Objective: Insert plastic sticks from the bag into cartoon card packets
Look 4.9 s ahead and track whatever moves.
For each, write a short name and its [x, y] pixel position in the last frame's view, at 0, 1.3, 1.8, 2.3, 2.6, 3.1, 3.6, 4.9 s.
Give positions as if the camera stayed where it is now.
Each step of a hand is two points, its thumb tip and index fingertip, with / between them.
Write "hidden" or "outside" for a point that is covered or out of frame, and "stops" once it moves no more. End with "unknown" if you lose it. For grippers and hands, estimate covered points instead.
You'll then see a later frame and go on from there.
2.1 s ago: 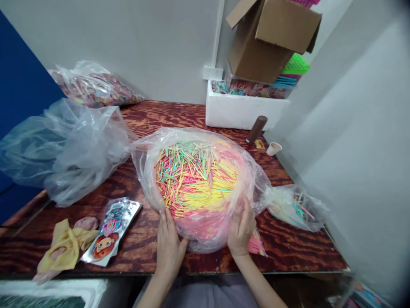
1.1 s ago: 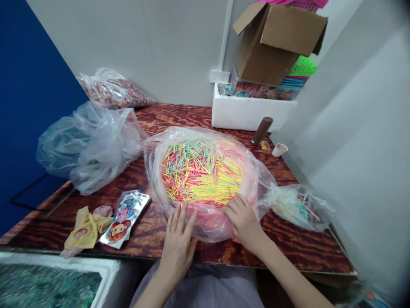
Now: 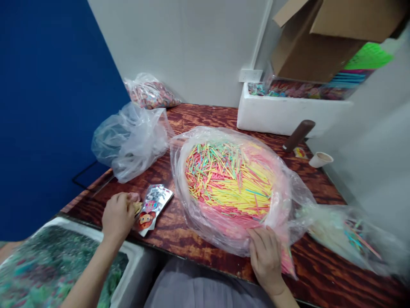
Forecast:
stack of cartoon card packets: [152, 209] [157, 205] [229, 256] [224, 247] [226, 240] [228, 246] [224, 248] [224, 248]
yellow cloth: [135, 207] [123, 209] [123, 209] [123, 209] [123, 209] [123, 209] [123, 209] [168, 232]
pink cloth: [134, 198] [134, 198] [134, 198] [134, 198] [134, 198] [134, 198] [134, 198] [173, 225]
left hand: [134, 200]/[134, 198] [157, 216]/[160, 186] [223, 267]/[255, 245] [229, 260]/[244, 233] [230, 255]/[245, 229] [233, 275]/[243, 233] [172, 217]/[175, 204] [167, 226]/[171, 217]
right hand: [253, 241]/[245, 230] [264, 201]/[260, 205] [271, 195]/[271, 197] unknown

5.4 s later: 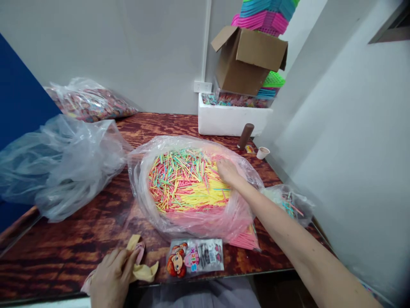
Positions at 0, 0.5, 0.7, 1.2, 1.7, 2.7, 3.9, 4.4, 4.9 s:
yellow cloth: [135, 264] [97, 271] stops
pink cloth: [138, 252] [117, 259] stops
cartoon card packet: hidden hidden hidden hidden [174, 262] [188, 268] [129, 273] [160, 269] [187, 255]
bunch of yellow plastic sticks: hidden hidden hidden [224, 168] [223, 241] [238, 252] [227, 234] [236, 190] [230, 183]
left hand: [134, 257]/[133, 259] [190, 263]/[197, 257] [196, 261]/[204, 246] [191, 245]/[191, 250] [174, 237]/[175, 241] [189, 242]/[189, 243] [135, 244]/[130, 246] [166, 233]/[165, 232] [190, 234]/[193, 236]
right hand: [221, 169]/[217, 168] [220, 173]/[217, 171] [218, 172]/[216, 170] [216, 167]/[223, 169] [218, 241]/[212, 244] [231, 249]/[224, 251] [220, 233]/[213, 234] [232, 195]/[232, 200] [226, 187]/[226, 190]

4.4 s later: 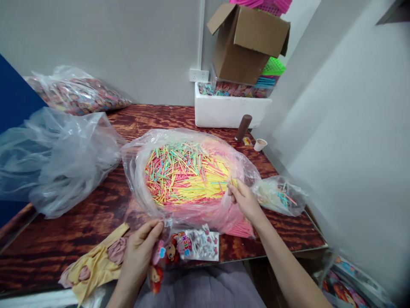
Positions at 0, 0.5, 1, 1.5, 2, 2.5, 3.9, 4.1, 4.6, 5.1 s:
cartoon card packet: [159, 259] [185, 246] [183, 254] [170, 249] [174, 237] [182, 235] [182, 235] stops
bunch of yellow plastic sticks: [233, 183] [228, 176] [213, 206] [210, 208] [209, 207] [211, 207] [220, 172] [218, 169] [217, 167] [221, 165]
left hand: [164, 226]/[163, 225] [187, 226]/[190, 228] [183, 228]/[184, 227] [175, 226]/[171, 223] [176, 213]/[178, 215] [184, 209]/[186, 208] [185, 210]/[187, 209] [184, 212]/[185, 211] [181, 214]/[184, 214] [180, 216]/[183, 217]
right hand: [229, 187]/[228, 192] [223, 180]/[223, 183] [204, 207]/[200, 208] [204, 210]/[198, 212] [204, 208]/[198, 209] [204, 207]/[198, 206] [220, 175]/[221, 179] [218, 176]/[215, 178] [220, 177]/[216, 177] [220, 169]/[220, 171]

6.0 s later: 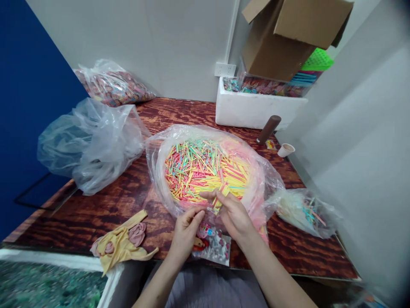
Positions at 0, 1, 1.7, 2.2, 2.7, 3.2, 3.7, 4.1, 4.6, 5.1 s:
cartoon card packet: [204, 232] [174, 222] [163, 204] [163, 197] [160, 206] stops
bunch of yellow plastic sticks: [220, 198] [179, 214] [166, 197] [166, 193] [166, 197] stops
left hand: [205, 212]/[209, 211] [171, 205]/[173, 205] [159, 193]/[160, 193] [161, 190]/[157, 184] [204, 256]/[205, 228] [196, 252]/[209, 229] [204, 246]/[207, 224] [205, 235]/[203, 232] [201, 231]/[201, 236] [195, 224]/[196, 228]
right hand: [218, 191]/[212, 196] [214, 209]/[209, 206] [224, 214]/[220, 217] [239, 183]/[235, 184] [237, 183]/[234, 181] [237, 181]/[234, 181] [234, 175]/[239, 177] [233, 172]/[239, 172] [232, 172]/[237, 173] [236, 171]/[238, 166]

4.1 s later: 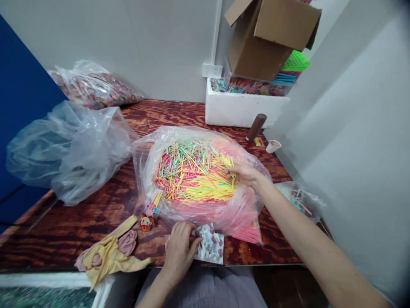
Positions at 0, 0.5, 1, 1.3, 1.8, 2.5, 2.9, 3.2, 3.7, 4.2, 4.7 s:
cartoon card packet: hidden hidden [183, 238] [178, 240] [174, 239] [181, 238] [180, 241] [183, 242] [183, 243] [185, 236] [188, 236]
bunch of yellow plastic sticks: [229, 165] [230, 170] [233, 167] [229, 176] [228, 183] [229, 192] [227, 195] [227, 195] [225, 196] [225, 186] [204, 198]
left hand: [198, 236]/[196, 233] [194, 232]/[194, 237] [187, 226]/[188, 229] [180, 220]/[181, 225] [174, 217]/[173, 219] [181, 218]/[180, 223] [183, 218]/[181, 227] [188, 222]/[188, 223] [186, 221]/[184, 219] [187, 216]/[190, 217] [188, 216]/[191, 216]
right hand: [223, 170]/[228, 170] [222, 171]/[227, 171] [226, 169]/[227, 164] [222, 180]/[222, 172] [222, 182]/[218, 184] [223, 191]/[217, 191] [221, 194]/[214, 192] [222, 194]/[214, 193] [220, 195]/[214, 195] [222, 183]/[219, 183] [202, 192]/[198, 195]

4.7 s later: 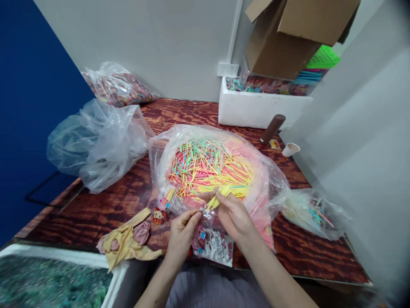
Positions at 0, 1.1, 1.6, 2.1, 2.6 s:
cartoon card packet: [200, 233] [200, 235] [198, 233] [194, 236] [184, 240]
bunch of yellow plastic sticks: [218, 198] [218, 199] [207, 204] [198, 222] [188, 229]
left hand: [201, 213]/[203, 214] [203, 220]/[207, 220] [198, 216]/[200, 211] [195, 217]/[195, 211] [187, 224]/[185, 223]
right hand: [216, 191]/[212, 194] [213, 192]/[214, 192] [203, 201]/[201, 193] [202, 210]/[196, 211] [195, 224]/[185, 226]

